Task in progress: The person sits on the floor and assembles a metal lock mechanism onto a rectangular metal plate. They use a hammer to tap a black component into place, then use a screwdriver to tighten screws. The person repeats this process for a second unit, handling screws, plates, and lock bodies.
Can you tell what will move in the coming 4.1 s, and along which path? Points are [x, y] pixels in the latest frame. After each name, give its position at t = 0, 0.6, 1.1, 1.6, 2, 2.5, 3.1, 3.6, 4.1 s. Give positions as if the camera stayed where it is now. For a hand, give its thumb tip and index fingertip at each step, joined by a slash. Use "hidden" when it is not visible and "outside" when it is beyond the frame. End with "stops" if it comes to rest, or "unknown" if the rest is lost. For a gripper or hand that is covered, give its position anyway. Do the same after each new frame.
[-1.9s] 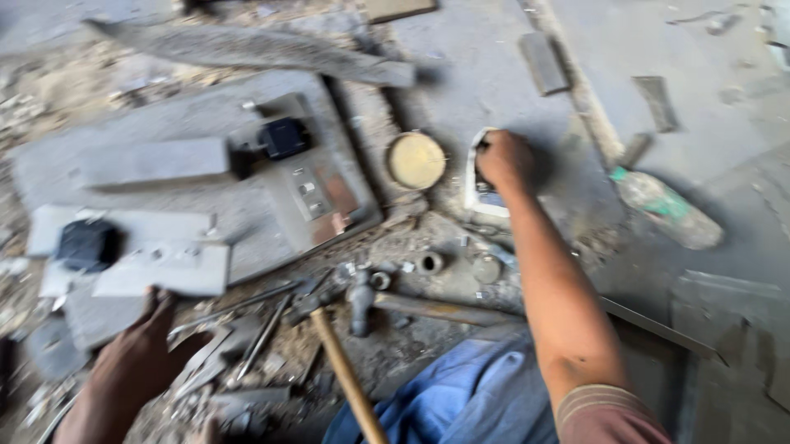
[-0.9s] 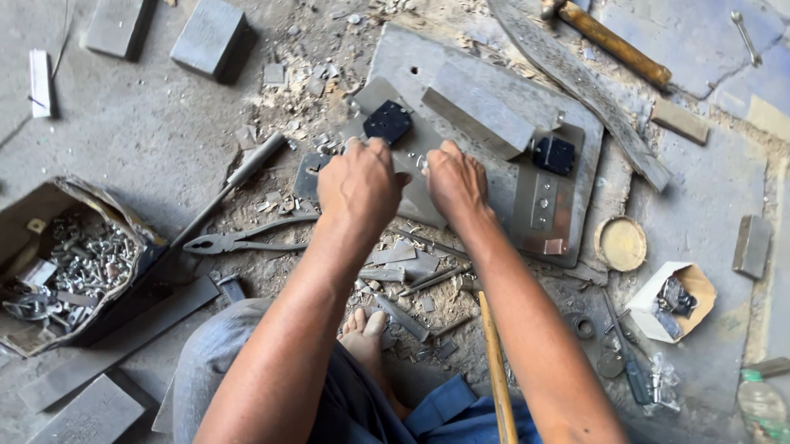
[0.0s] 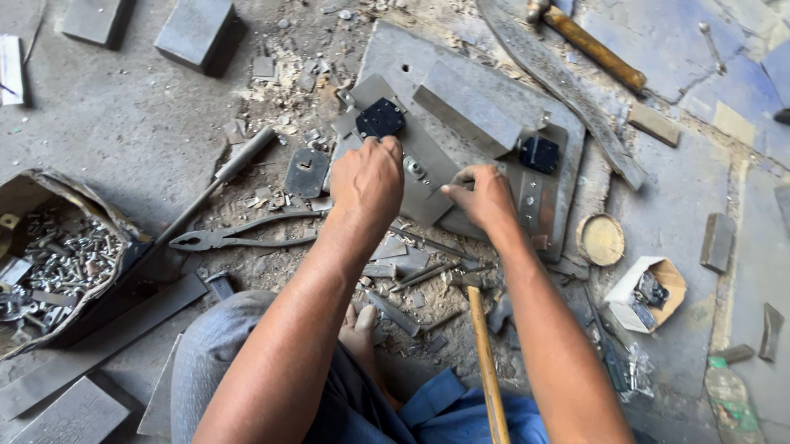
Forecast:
metal lock plate with black lock body and bent tab: [401, 154] [470, 160] [479, 173] [467, 183] [450, 167] [406, 127] [398, 121] [400, 147] [431, 180]
tapered steel punch: [393, 313] [393, 313] [393, 313] [393, 313] [393, 313] [393, 313] [393, 313] [383, 315] [466, 256]
left hand: [394, 156]/[387, 158] [449, 165]/[466, 154] [456, 146]/[457, 157] [454, 138]/[460, 162] [440, 129]/[438, 144] [395, 99]/[396, 117] [378, 91]/[383, 100] [388, 106]/[392, 109] [440, 148]/[423, 172]
right hand: [444, 188]/[456, 181] [551, 176]/[548, 164] [530, 242]/[533, 222] [505, 240]/[508, 232] [513, 213]/[498, 217] [524, 198]/[537, 182] [643, 313]/[584, 283] [388, 330]/[399, 309] [469, 278]/[479, 265]

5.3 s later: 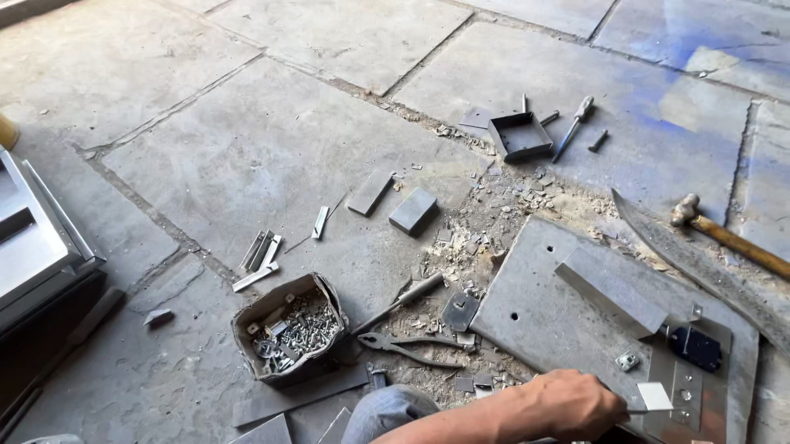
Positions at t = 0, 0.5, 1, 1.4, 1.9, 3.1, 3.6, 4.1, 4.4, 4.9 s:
metal lock plate with black lock body and bent tab: [636, 405] [682, 395] [631, 368] [613, 359] [590, 357] [609, 370] [608, 357] [624, 352] [618, 331] [622, 336]
left hand: [616, 422]/[609, 420] [641, 413]/[632, 405] [597, 386]/[597, 375] [589, 372]/[586, 357] [588, 360]/[573, 362] [595, 375]/[584, 371] [593, 362]/[584, 357] [615, 360]/[597, 359] [612, 340]/[596, 341] [610, 346]/[600, 342]

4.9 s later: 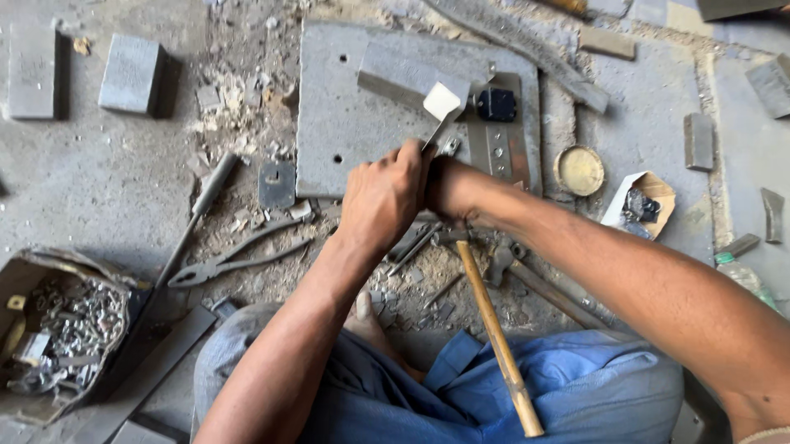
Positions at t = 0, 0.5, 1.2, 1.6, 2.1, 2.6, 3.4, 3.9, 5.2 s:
metal lock plate with black lock body and bent tab: [428, 142] [355, 96] [371, 159] [421, 217] [427, 220] [423, 222] [420, 205] [303, 97] [303, 149]
tapered steel punch: hidden [406, 250] [404, 288] stops
small shiny metal lock cam: [451, 147] [451, 147] [451, 147] [451, 147] hidden hidden hidden [436, 153] [323, 139]
left hand: [421, 158]/[411, 158] [346, 107]/[347, 112] [319, 91]/[344, 124] [396, 135]/[407, 168] [410, 141]/[409, 175] [410, 144]/[407, 182] [419, 164]/[405, 177] [303, 102]/[308, 99] [382, 179]/[381, 153]
right hand: [418, 195]/[420, 195] [414, 253]/[421, 256] [397, 221]/[392, 217] [439, 204]/[437, 196] [447, 220]/[445, 199] [474, 198]/[440, 194] [450, 190]/[440, 184] [438, 156]/[441, 143] [497, 195]/[501, 200]

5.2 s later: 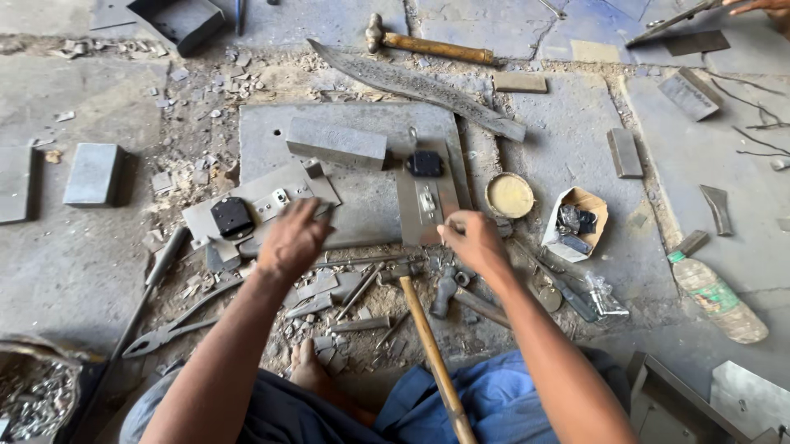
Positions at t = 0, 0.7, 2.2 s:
metal lock plate with black lock body and coppery tab: [426, 194] [429, 275] [227, 211]
left hand: [332, 232]/[330, 210] [415, 258]/[407, 251] [181, 182]/[224, 169]
right hand: [441, 233]/[446, 237] [521, 284]/[526, 256] [357, 320]/[358, 306]

